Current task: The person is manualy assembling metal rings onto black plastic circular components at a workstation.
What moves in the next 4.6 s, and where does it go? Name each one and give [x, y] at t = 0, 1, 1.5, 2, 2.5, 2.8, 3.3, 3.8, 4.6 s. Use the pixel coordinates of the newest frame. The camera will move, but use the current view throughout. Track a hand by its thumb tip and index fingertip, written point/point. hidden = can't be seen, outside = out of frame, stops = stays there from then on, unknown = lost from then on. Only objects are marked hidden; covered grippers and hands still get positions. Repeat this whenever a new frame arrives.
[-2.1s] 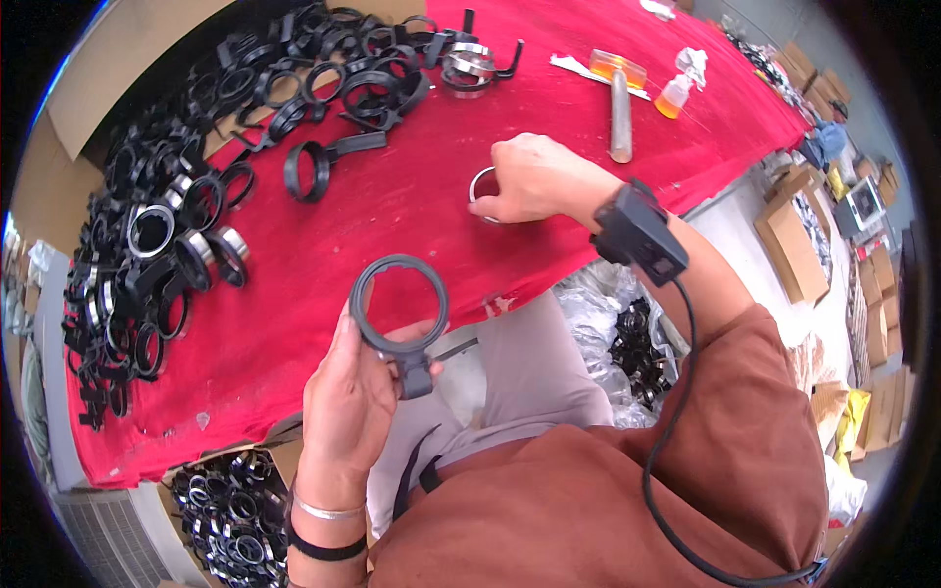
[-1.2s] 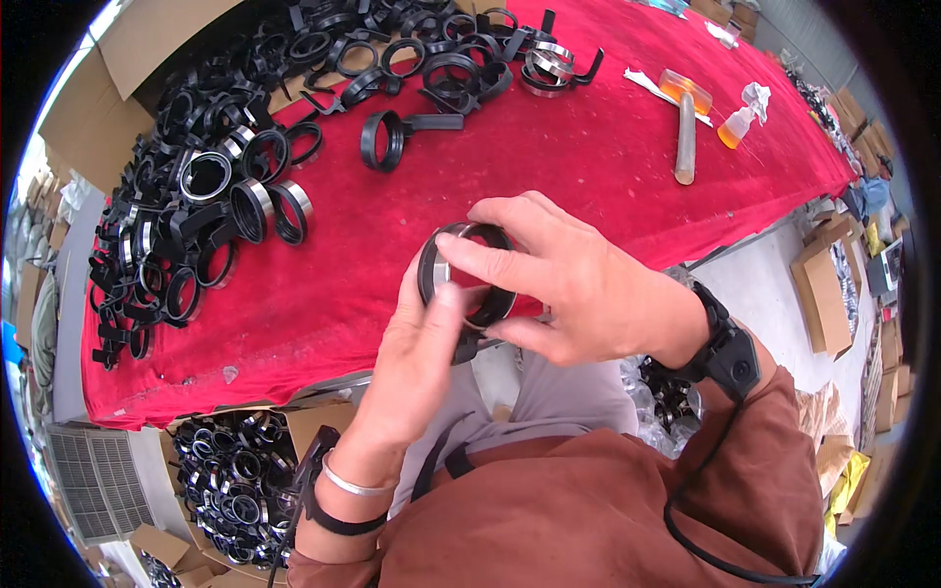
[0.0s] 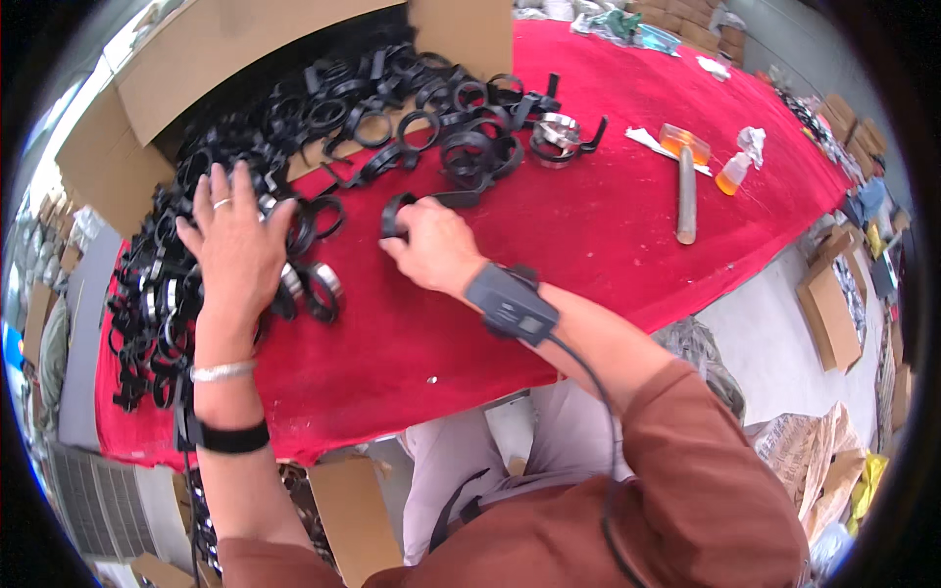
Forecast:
black plastic ring holder: [403, 218] [413, 233] [410, 245] [408, 253] [403, 293] [410, 306] [405, 325] [405, 344] [441, 337]
silver metal ring: hidden [525, 201] [537, 257] [537, 257] [526, 274] [529, 279] [529, 300] [537, 280] [471, 330]
silver metal ring: hidden [550, 126] [537, 114] [581, 202] [579, 211] stops
left hand: [262, 201]/[236, 167] [425, 257]/[408, 256] [408, 258]/[421, 257] [394, 265]/[416, 253] [385, 311]/[411, 290] [390, 322]/[416, 308] [385, 340]/[410, 320] [376, 359]/[410, 340] [405, 348]/[418, 313]
right hand: [387, 246]/[407, 231] [537, 227]/[534, 217] [542, 136]/[545, 136] [582, 221]/[582, 202] [544, 295]/[527, 247] [549, 303]/[524, 250] [554, 320]/[523, 265] [526, 305]/[540, 245] [479, 371]/[453, 288]

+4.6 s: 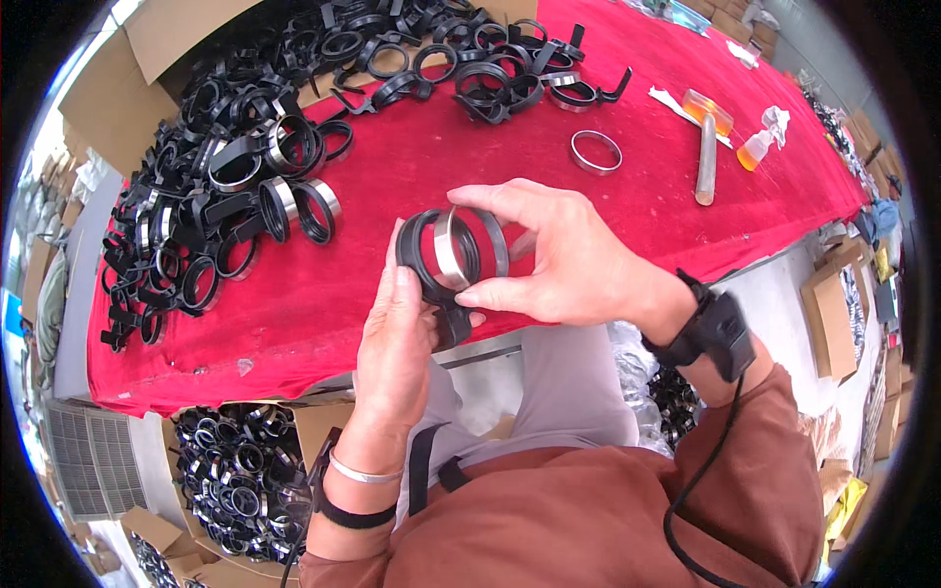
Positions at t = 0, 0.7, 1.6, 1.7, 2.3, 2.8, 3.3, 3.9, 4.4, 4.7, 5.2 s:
silver metal ring: [472, 247] [431, 253] hidden hidden hidden hidden hidden hidden hidden hidden hidden
silver metal ring: [595, 151] [595, 151] [595, 151] [595, 151] [595, 151] [572, 176] [556, 205] [484, 241] [275, 100] hidden hidden
black plastic ring holder: [394, 91] [394, 91] [389, 118] [441, 163] [443, 233] [443, 235] [472, 224] [477, 245] [279, 102] hidden hidden
black plastic ring holder: [434, 63] [434, 63] [434, 63] [434, 63] [434, 63] [434, 63] [434, 63] [434, 63] [434, 63] [436, 62] [432, 165]
left hand: [397, 265]/[415, 234] [428, 291]/[406, 242] [375, 161]/[345, 117] [411, 192]/[390, 184] [413, 257]/[440, 266] [402, 247]/[435, 229] [425, 225]/[438, 193] [463, 266]/[442, 214] [267, 124]/[253, 100] [294, 103]/[343, 115] [386, 176]/[438, 190]
right hand: [479, 297]/[455, 201] [458, 176]/[439, 225] [410, 106]/[395, 92] [499, 94]/[501, 75] [588, 200]/[599, 152] [580, 196]/[567, 156] [569, 242]/[545, 172] [504, 250]/[481, 171] [384, 126]/[396, 119] [408, 113]/[404, 102] [558, 83]/[580, 59]

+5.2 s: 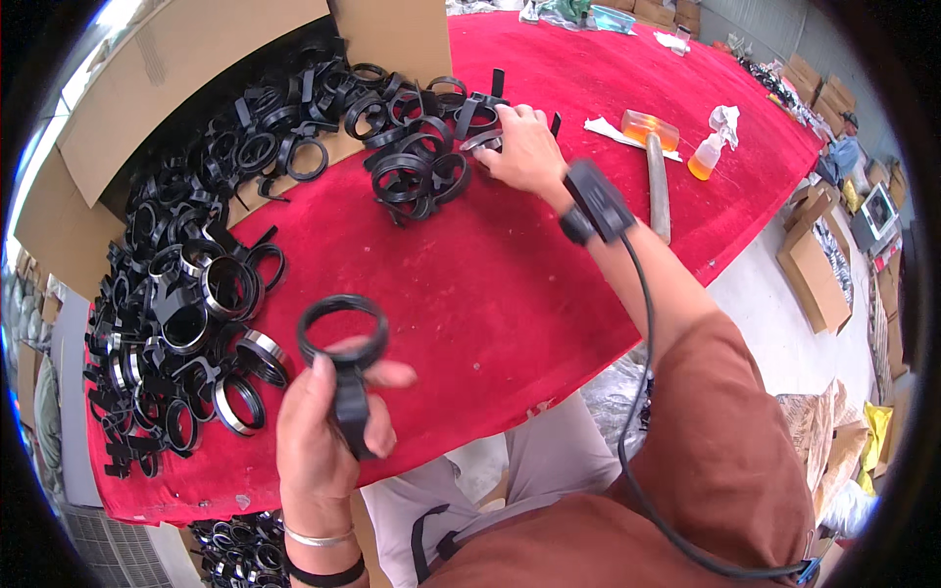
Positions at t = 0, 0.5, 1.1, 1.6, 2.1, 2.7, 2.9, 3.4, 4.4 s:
black plastic ring holder: [343, 334] [356, 372] [404, 438] [416, 452] [395, 443] [396, 437] [392, 451] [367, 492] [168, 369]
silver metal ring: [484, 143] [495, 182] [519, 305] [499, 300] [491, 319] [506, 335] [514, 349] [388, 464] [185, 354]
left hand: [303, 353]/[360, 344] [317, 383]/[368, 376] [394, 452]/[388, 407] [413, 472]/[387, 408] [340, 453]/[361, 402] [332, 451]/[360, 396] [333, 465]/[351, 404] [346, 502]/[327, 433] [199, 401]/[163, 385]
right hand: [474, 153]/[494, 118] [511, 203]/[491, 149] [495, 274]/[528, 296] [486, 343]/[509, 277] [509, 355]/[483, 285] [503, 371]/[510, 301] [515, 383]/[495, 317] [410, 512]/[357, 433] [252, 357]/[259, 282]

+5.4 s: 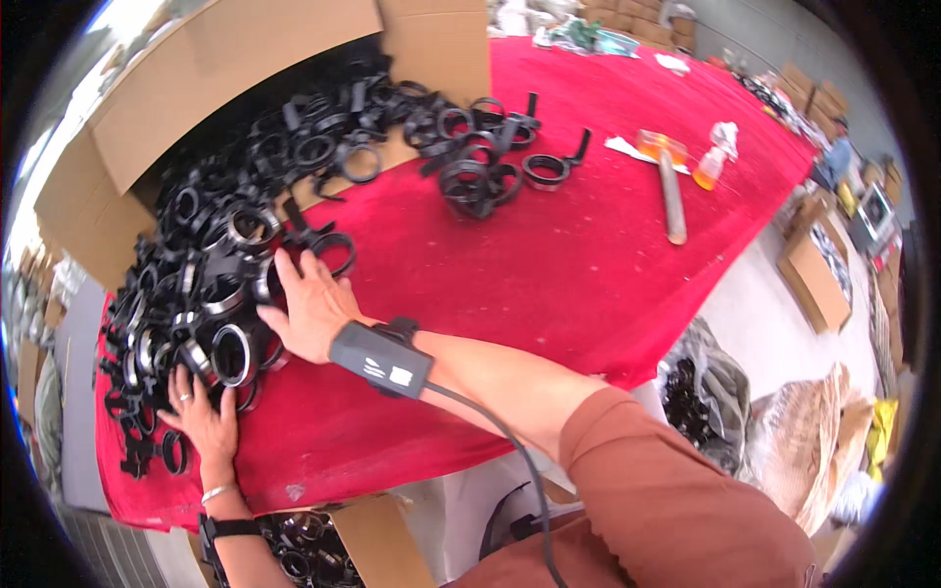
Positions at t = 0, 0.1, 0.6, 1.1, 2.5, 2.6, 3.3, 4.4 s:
left hand: [225, 392]/[193, 371] [218, 396]/[193, 379] [185, 412]/[167, 394] [428, 361]/[425, 330] [476, 388]/[475, 360] [476, 387]/[474, 359] [484, 380]/[480, 355] [455, 356]/[453, 335]
right hand: [272, 315]/[291, 256] [340, 350]/[341, 304] [717, 361]/[711, 364] [680, 433]/[682, 425] [650, 450]/[651, 427] stops

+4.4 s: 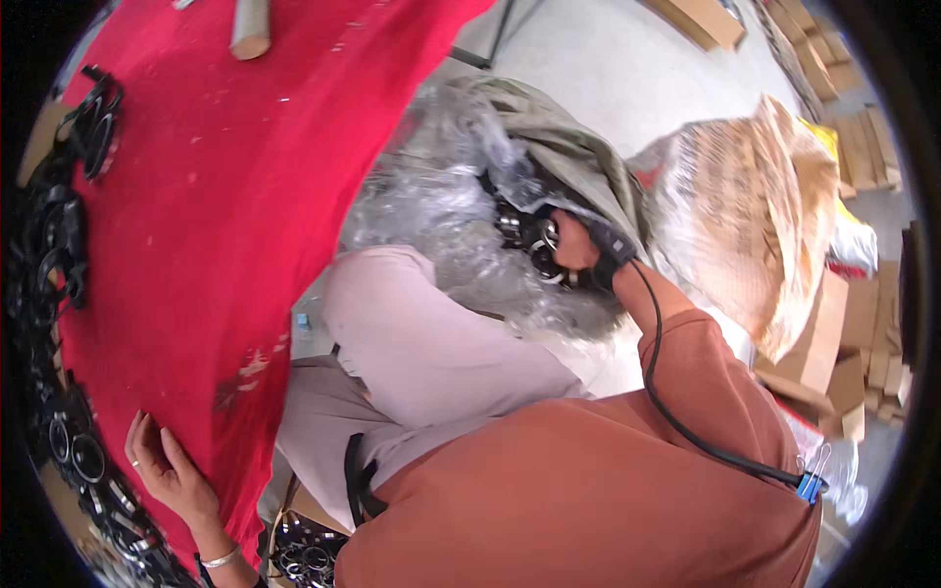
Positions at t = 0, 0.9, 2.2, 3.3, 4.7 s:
bunch of silver metal rings: hidden [48, 366] [74, 342] [85, 330] [70, 333]
left hand: [163, 403]/[149, 383] [62, 390]/[77, 344] [89, 378]/[83, 354] [100, 349]/[82, 336] [93, 366]/[69, 363]

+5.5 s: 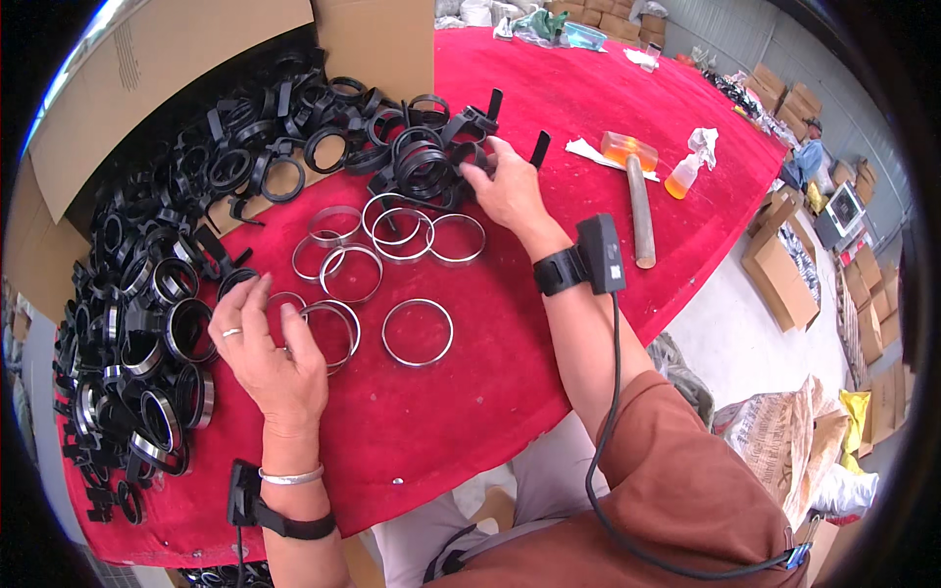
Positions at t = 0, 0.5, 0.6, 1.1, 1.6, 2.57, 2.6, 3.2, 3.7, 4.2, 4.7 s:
black plastic ring holder: hidden [390, 182] [327, 249] [136, 306] [127, 311] [235, 268] [236, 269] [235, 273] [242, 263] [287, 281] [298, 285]
silver metal ring: hidden hidden hidden [259, 423] [277, 427] [357, 439] [357, 439] [357, 439] [358, 431] [303, 274] [300, 283]
black holder with fitted metal ring: [526, 171] [532, 200] stops
left hand: [279, 314]/[266, 277] [349, 310]/[313, 268] [360, 314]/[319, 273] [119, 337]/[138, 297] [111, 343]/[130, 306] [214, 286]/[245, 261] [214, 286]/[245, 261] [211, 285]/[239, 263] [206, 283]/[248, 251] [241, 291]/[283, 254] [258, 292]/[296, 257]
right hand: [471, 167]/[490, 145] [399, 212]/[392, 156] [352, 280]/[327, 223] [325, 366]/[304, 306] [295, 448]/[270, 400] [378, 462]/[343, 395] [375, 453]/[337, 395] [389, 400]/[387, 379] [399, 426]/[333, 423] [322, 322]/[313, 224] [310, 325]/[298, 234]

